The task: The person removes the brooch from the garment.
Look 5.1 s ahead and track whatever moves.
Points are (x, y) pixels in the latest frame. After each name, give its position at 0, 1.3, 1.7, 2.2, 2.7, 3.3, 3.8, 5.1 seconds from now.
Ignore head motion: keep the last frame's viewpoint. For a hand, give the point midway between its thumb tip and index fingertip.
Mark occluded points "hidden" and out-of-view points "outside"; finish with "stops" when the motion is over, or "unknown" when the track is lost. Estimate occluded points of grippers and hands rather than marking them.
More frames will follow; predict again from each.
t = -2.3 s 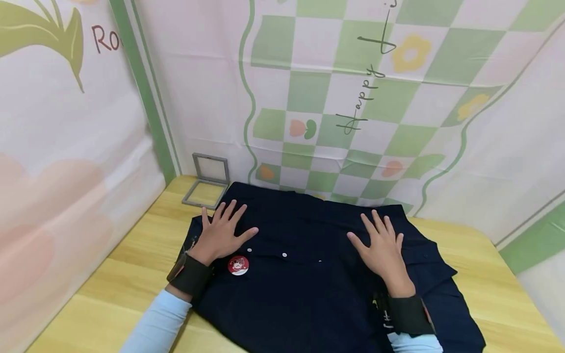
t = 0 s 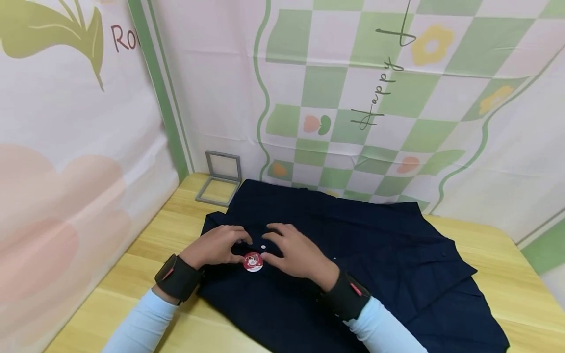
left hand: (256, 255) (253, 262) (252, 268) (256, 266) (253, 266) (255, 266) (251, 262) (254, 256)
right hand: (272, 250) (254, 271) (255, 271) (254, 270) (258, 265) (260, 269) (261, 269) (256, 262)

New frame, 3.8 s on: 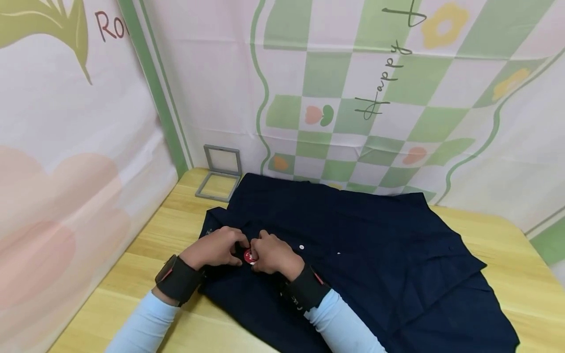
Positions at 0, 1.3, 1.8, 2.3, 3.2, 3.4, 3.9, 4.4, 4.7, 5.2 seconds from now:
left hand: (254, 260) (257, 254) (256, 253) (256, 254) (253, 252) (249, 248) (253, 248) (252, 252) stops
right hand: (264, 267) (259, 260) stops

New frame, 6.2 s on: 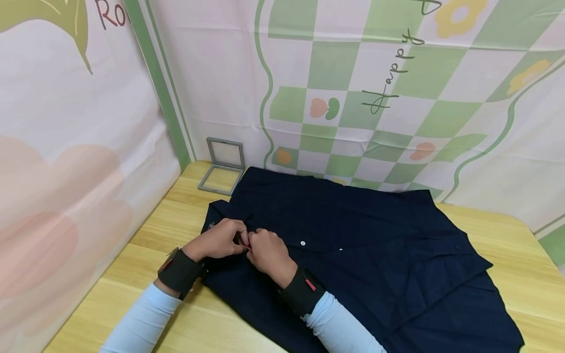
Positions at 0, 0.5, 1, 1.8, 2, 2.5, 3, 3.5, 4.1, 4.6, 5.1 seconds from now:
left hand: (254, 250) (253, 250) (259, 227) (262, 240) (262, 244) (258, 248) (257, 251) (257, 251) (255, 250) (254, 244) (255, 244)
right hand: (261, 251) (260, 252) (262, 257) (269, 224) (267, 225) (267, 227) (264, 227) (263, 235) (261, 248) stops

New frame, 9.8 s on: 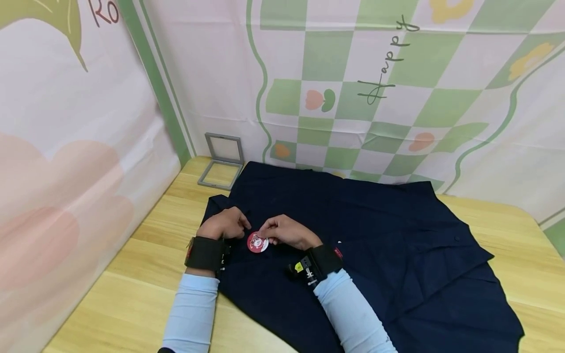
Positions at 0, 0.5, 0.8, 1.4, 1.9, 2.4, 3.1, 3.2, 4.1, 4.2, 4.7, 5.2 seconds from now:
round red and white brooch: (258, 242) (266, 237) (283, 231) (313, 226) (319, 225) (329, 219) (339, 211) (340, 211) (341, 212) (341, 212) (337, 210) (318, 198)
left hand: (254, 233) (253, 232) (253, 233) (253, 234) (259, 236) (312, 199) (340, 208) (342, 211) (350, 221) (350, 221) (347, 218) (328, 205)
right hand: (268, 236) (275, 231) (292, 225) (325, 221) (331, 220) (340, 214) (353, 207) (354, 206) (354, 207) (354, 207) (352, 204) (354, 199)

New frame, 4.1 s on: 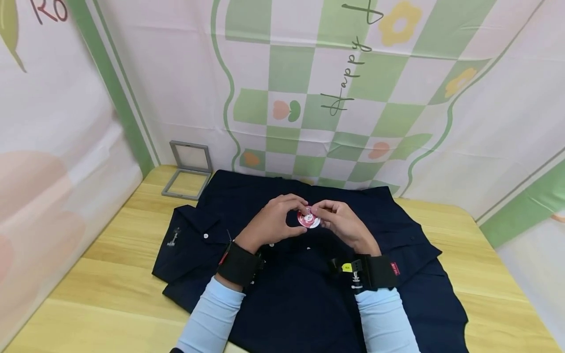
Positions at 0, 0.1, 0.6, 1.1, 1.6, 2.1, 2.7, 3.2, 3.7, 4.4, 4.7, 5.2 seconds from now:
round red and white brooch: (309, 217) (309, 217) (305, 215) (287, 204) (291, 205) (293, 207) (294, 206) (293, 210) (298, 206) (304, 198) stops
left hand: (317, 225) (317, 224) (314, 222) (297, 210) (300, 209) (302, 212) (302, 210) (302, 213) (303, 206) (295, 198) (300, 201) (300, 198)
right hand: (321, 211) (321, 212) (319, 209) (321, 203) (314, 209) (313, 210) (312, 209) (311, 212) (316, 206) (324, 197) stops

